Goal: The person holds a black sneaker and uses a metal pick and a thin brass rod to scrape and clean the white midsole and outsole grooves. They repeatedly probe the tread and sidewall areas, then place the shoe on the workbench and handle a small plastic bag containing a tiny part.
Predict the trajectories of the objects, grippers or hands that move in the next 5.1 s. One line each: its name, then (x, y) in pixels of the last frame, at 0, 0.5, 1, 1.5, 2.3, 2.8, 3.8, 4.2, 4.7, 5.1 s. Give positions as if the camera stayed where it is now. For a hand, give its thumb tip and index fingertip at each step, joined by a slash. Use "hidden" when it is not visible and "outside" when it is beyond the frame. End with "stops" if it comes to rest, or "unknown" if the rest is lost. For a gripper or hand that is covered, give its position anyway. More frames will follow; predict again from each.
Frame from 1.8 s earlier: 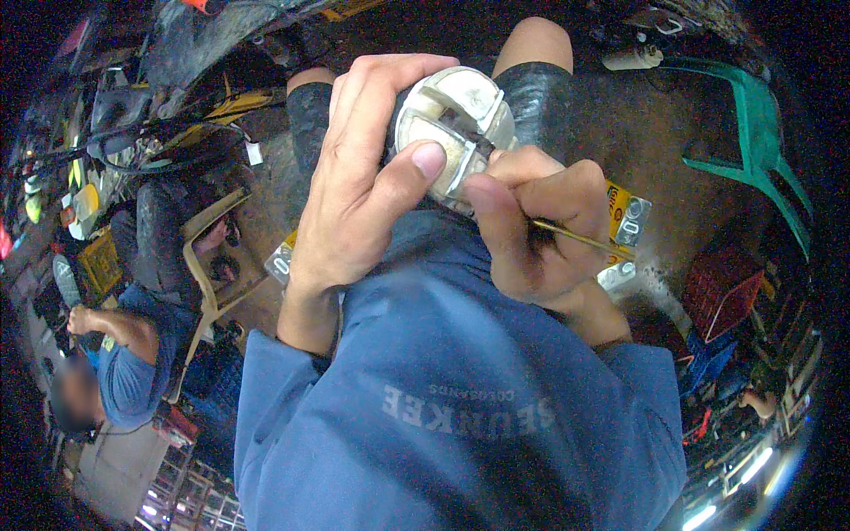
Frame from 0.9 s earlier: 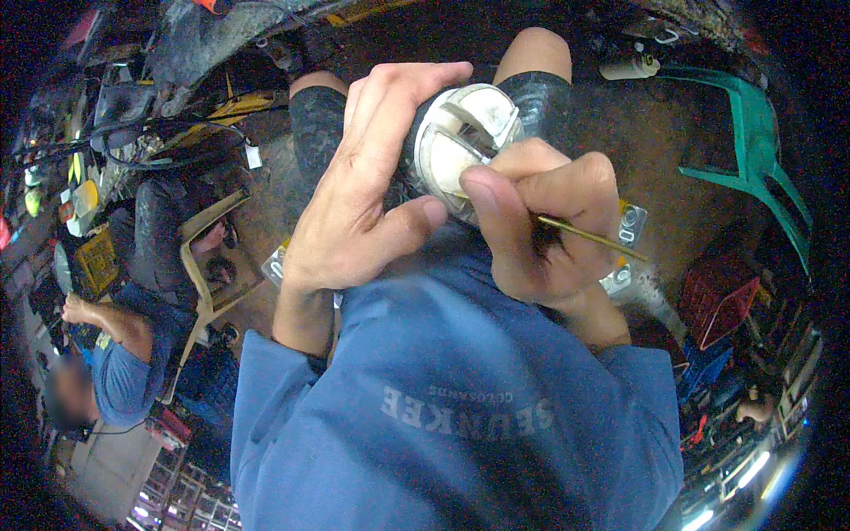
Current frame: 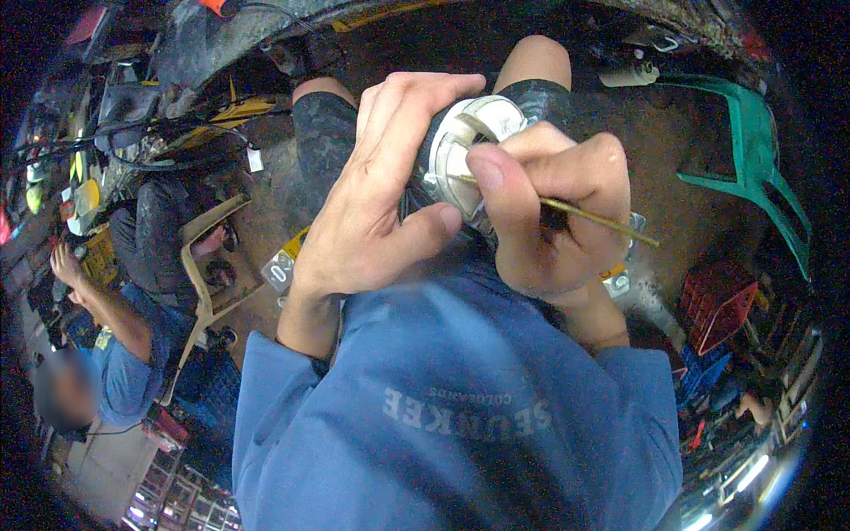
black sneaker with white sole: (462, 165) (468, 168) (467, 166) (468, 165) (438, 155) (436, 146) (442, 144) (431, 142) stops
thin brass rod: (555, 204) (569, 191) (569, 193) (577, 161) hidden hidden hidden hidden hidden hidden
silver metal pick: hidden hidden hidden hidden outside outside outside (551, 182) (499, 229) (497, 233)
left hand: (446, 219)/(474, 87) (450, 218)/(479, 89) (451, 217)/(478, 86) (449, 216)/(470, 86) (352, 98)/(410, 76) (374, 126)/(416, 53) (378, 123)/(419, 63) (362, 106)/(425, 84) (378, 112)/(426, 89) (376, 109)/(427, 95)
right hand: (466, 159)/(510, 177) (481, 140)/(522, 165) (477, 141)/(516, 166) (512, 110)/(546, 137) unknown

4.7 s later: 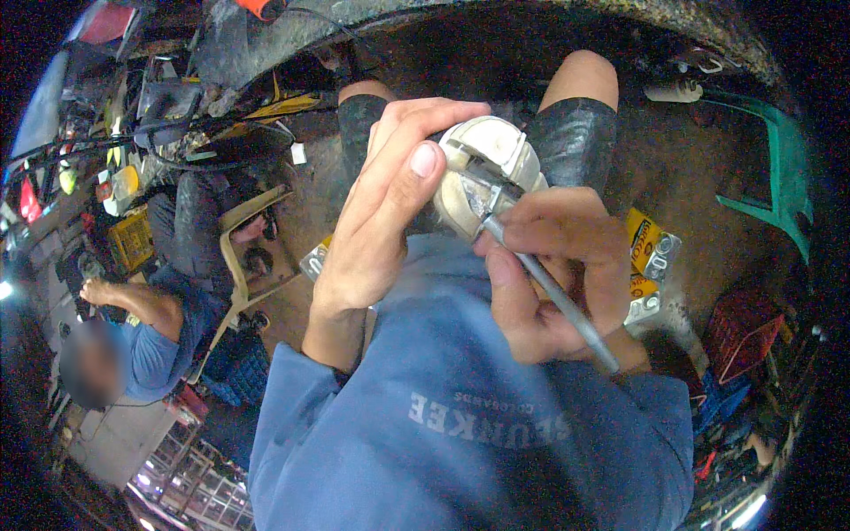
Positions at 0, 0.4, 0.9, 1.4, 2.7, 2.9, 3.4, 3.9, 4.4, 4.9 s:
black sneaker with white sole: (483, 178) (483, 179) (486, 176) (487, 177) (494, 182) (493, 182) (496, 184) stops
silver metal pick: (538, 272) (535, 274) (530, 284) (527, 286) (530, 301) (528, 300) (531, 306) (537, 309) stops
left hand: (430, 146)/(476, 117) (428, 142)/(477, 122) (434, 146)/(480, 124) (438, 146)/(482, 123) (453, 166)/(489, 122) (456, 167)/(491, 122) (461, 167)/(495, 126) (465, 180)/(496, 121) (466, 178)/(497, 121) (478, 187)/(500, 119)
right hand: (491, 243)/(516, 223) (486, 246)/(507, 222) (469, 246)/(494, 226) (470, 239)/(489, 223) (473, 252)/(486, 242) (473, 250)/(486, 243) (474, 256)/(491, 256) (481, 261)/(495, 259) (488, 251)/(500, 258) (490, 255)/(501, 264)

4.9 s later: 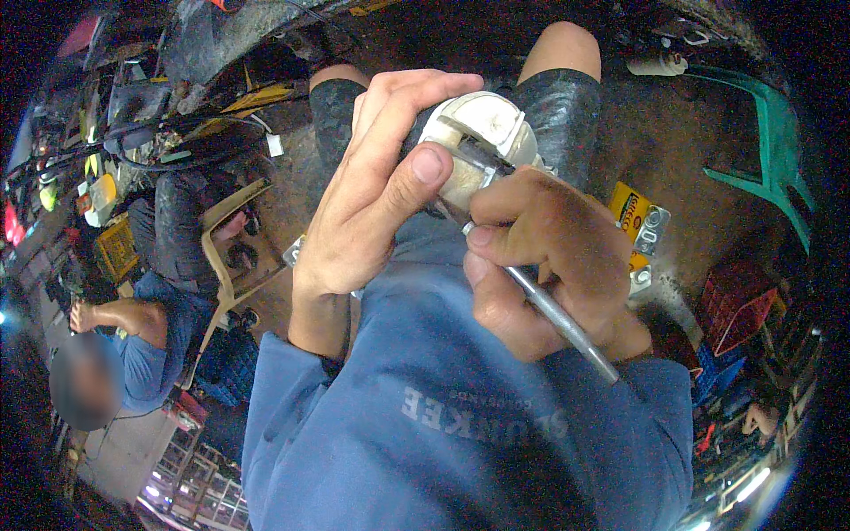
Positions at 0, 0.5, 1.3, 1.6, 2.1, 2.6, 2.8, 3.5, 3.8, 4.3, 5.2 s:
black sneaker with white sole: (477, 157) (478, 159) (479, 160) (480, 162) (481, 164) (482, 164) (482, 163) (439, 98) (460, 160) (463, 169) (465, 173)
silver metal pick: (530, 288) (540, 292) (548, 294) (553, 292) (559, 292) (568, 291) (573, 289) (620, 201) (607, 213) (593, 210) (594, 211)
left hand: (451, 158)/(474, 87) (459, 162)/(480, 90) (457, 154)/(479, 89) (459, 155)/(481, 90) (460, 157)/(481, 91) (462, 157)/(483, 90) (461, 155)/(484, 91) outside (525, 31)/(518, 64) (538, 49)/(534, 70) (550, 55)/(542, 78)
right hand: (471, 233)/(482, 242) (476, 242)/(486, 249) (490, 248)/(496, 259) (499, 259)/(504, 266) (506, 254)/(521, 271) (513, 266)/(523, 267) (515, 266)/(527, 263) (547, 181)/(572, 145) (529, 167)/(547, 148) (523, 155)/(525, 157) (526, 164)/(528, 156)

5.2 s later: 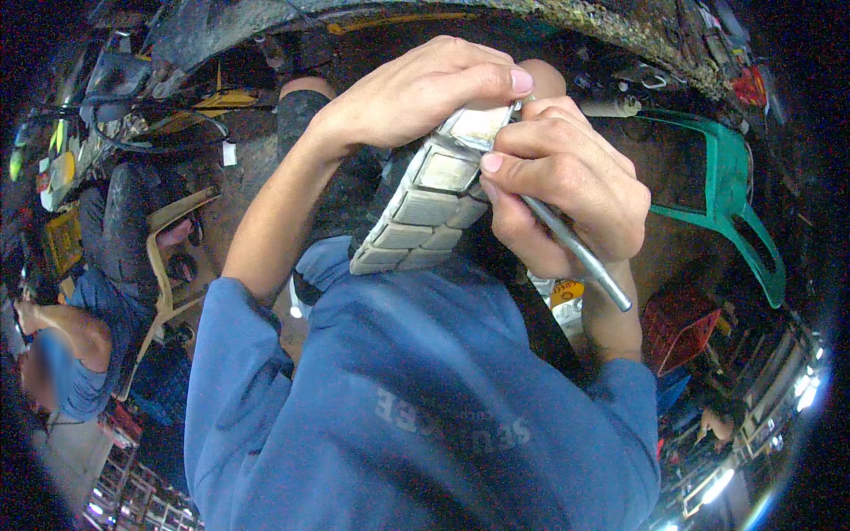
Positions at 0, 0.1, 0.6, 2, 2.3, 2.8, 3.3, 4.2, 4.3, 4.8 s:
black sneaker with white sole: (428, 187) (427, 188) (426, 188) (425, 188) (425, 189) (425, 189) (425, 179) (418, 167) stops
silver metal pick: (550, 220) (549, 221) (549, 223) (554, 228) (557, 229) (566, 233) (611, 227) (513, 213) (513, 212) (508, 217)
left hand: (522, 86)/(508, 107) (521, 85)/(507, 109) (521, 87)/(505, 109) (517, 92)/(487, 114) (517, 90)/(486, 114) (517, 93)/(485, 113) (497, 69)/(472, 91) (431, 68)/(442, 77) stops
right hand: (489, 178)/(495, 168) (490, 178)/(494, 170) (493, 183)/(497, 172) (502, 194)/(509, 183) (502, 200)/(513, 183) (505, 208)/(534, 198) (552, 175)/(565, 167) (455, 154)/(478, 145) (451, 152)/(474, 138) (448, 153)/(470, 144)

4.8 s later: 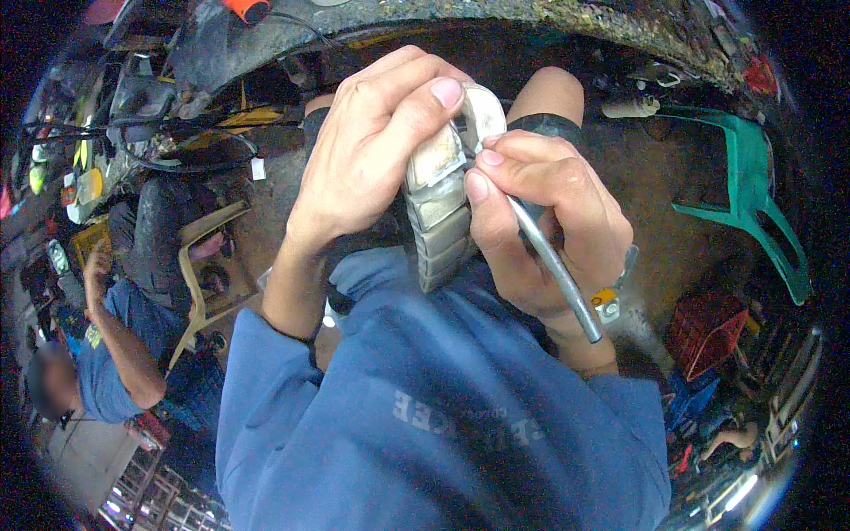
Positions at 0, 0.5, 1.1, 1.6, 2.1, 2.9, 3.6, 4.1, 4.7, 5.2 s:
black sneaker with white sole: (444, 185) (450, 185) (451, 186) (451, 184) (450, 182) (450, 190) (462, 189) (460, 186) (446, 172) (444, 178)
silver metal pick: (531, 232) (537, 243) (538, 253) (537, 256) (539, 255) (562, 258) (576, 250) (578, 243) (566, 251) (534, 236)
right hand: (473, 172)/(492, 164) (484, 183)/(504, 188) (487, 191)/(508, 202) (483, 192)/(504, 204) (479, 196)/(502, 197) (497, 200)/(501, 205) (522, 193)/(517, 192) (525, 191)/(519, 185) (499, 195)/(518, 177) (477, 189)/(492, 176)

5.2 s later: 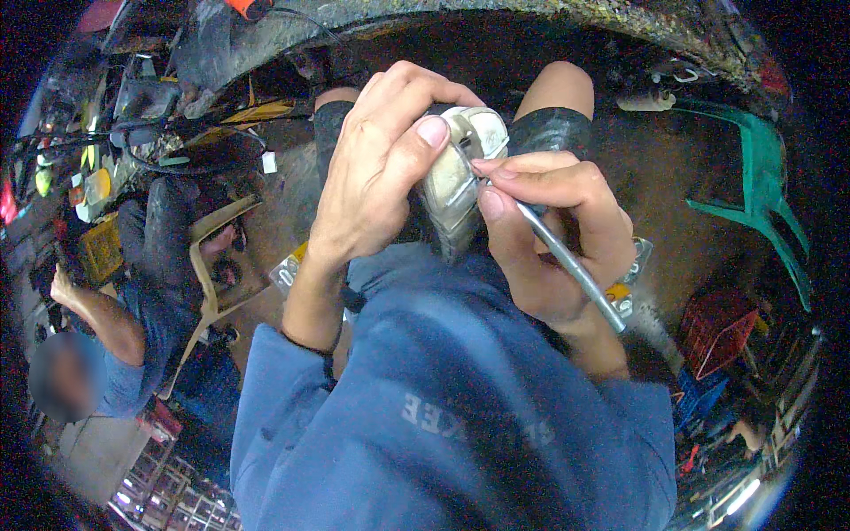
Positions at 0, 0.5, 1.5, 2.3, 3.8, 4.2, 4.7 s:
black sneaker with white sole: (457, 178) (456, 181) (461, 185) (466, 183) (468, 193) (469, 196) (472, 200)
silver metal pick: (550, 242) (545, 239) (545, 246) (570, 256) (558, 273) (563, 265) (568, 276)
left hand: (440, 126)/(465, 106) (440, 128)/(464, 110) (454, 130)/(470, 114) (442, 125)/(470, 116) (456, 151)/(483, 128) (460, 152)/(482, 129) (469, 161)/(486, 136)
right hand: (491, 191)/(508, 179) (478, 185)/(501, 175) (483, 191)/(504, 185) (521, 199)/(544, 197) (505, 203)/(520, 219) (513, 199)/(525, 222) (524, 197)/(533, 229)

